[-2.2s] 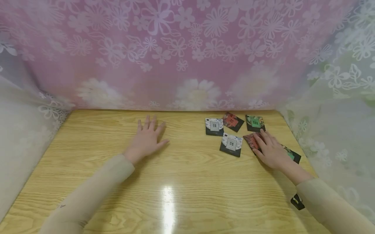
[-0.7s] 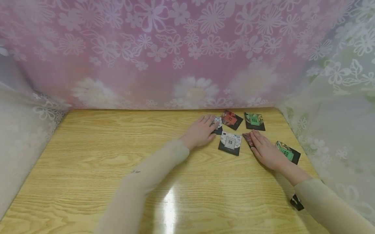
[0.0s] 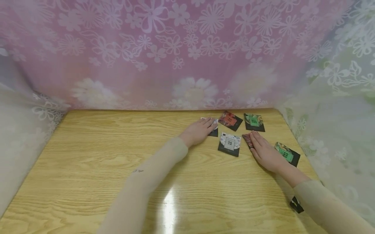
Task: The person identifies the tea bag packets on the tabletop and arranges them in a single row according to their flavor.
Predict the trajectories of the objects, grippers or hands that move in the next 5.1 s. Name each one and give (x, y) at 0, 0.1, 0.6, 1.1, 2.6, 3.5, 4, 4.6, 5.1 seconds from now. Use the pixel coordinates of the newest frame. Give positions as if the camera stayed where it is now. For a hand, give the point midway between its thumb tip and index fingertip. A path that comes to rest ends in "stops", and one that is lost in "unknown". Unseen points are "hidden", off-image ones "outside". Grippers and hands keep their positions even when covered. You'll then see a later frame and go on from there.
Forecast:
white and black tea packet: (210, 127) (207, 127) (193, 129) (172, 130) (118, 133) (111, 134) stops
left hand: (218, 127) (215, 127) (202, 131) (181, 132) (127, 133) (118, 134) (139, 131) (179, 131) (205, 132)

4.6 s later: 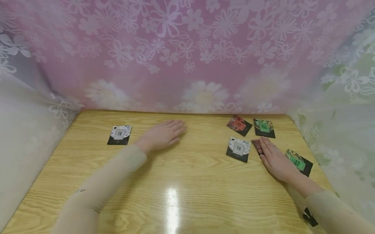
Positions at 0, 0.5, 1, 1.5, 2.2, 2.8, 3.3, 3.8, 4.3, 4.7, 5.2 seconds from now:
white and black tea packet: (238, 149) (238, 149) (238, 149) (240, 149) (231, 146) (212, 143) (189, 139) (168, 136) (155, 136) (150, 136) (149, 136)
left hand: (188, 133) (213, 136) (237, 147) (247, 152) (238, 148) (219, 144) (197, 140) (177, 137) (163, 136) (158, 136) (155, 137)

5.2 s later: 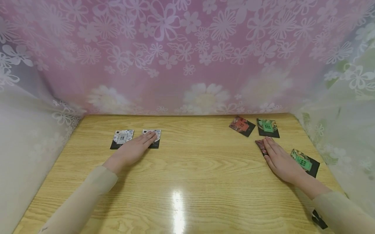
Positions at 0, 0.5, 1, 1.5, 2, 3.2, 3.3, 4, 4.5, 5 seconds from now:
red and black tea packet: (266, 150) (266, 150) (265, 149) (258, 150) (241, 148) (198, 138) (195, 137) (187, 137) (187, 137) (183, 137)
right hand: (267, 147) (267, 147) (267, 147) (258, 149) (241, 148) (198, 136) (195, 136) (190, 134) (190, 135) (185, 137)

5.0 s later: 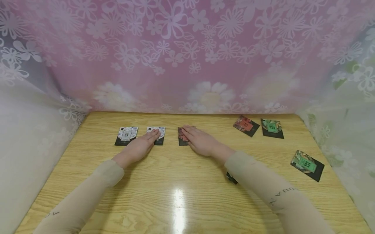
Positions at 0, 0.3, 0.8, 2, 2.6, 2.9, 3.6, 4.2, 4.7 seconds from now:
red and black tea packet: (246, 126) (246, 126) (246, 126) (246, 126) (246, 126) (246, 126) (244, 127) (234, 130) (222, 135)
right hand: (188, 136) (186, 135) (184, 136) (199, 128) (231, 122) (243, 123) (245, 126) (235, 130) (224, 133)

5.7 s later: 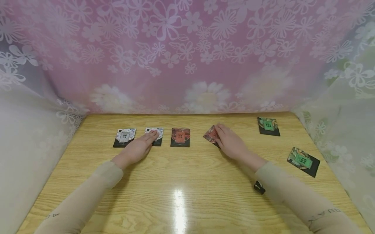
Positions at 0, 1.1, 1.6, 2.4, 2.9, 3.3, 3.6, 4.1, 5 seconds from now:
red and black tea packet: (215, 136) (214, 138) (210, 137) (208, 138) stops
right hand: (219, 132) (212, 138) (207, 137) unknown

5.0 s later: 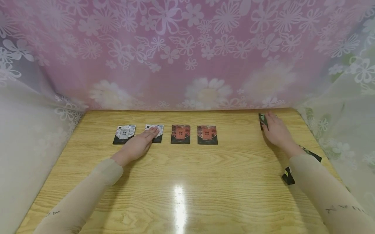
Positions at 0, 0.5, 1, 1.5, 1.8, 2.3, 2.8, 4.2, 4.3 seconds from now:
green and black tea packet: (270, 123) (270, 123) (261, 125) (250, 129) (244, 131) (240, 133) (236, 135) stops
right hand: (267, 119) (268, 119) (259, 123) (249, 126) (244, 128) unknown

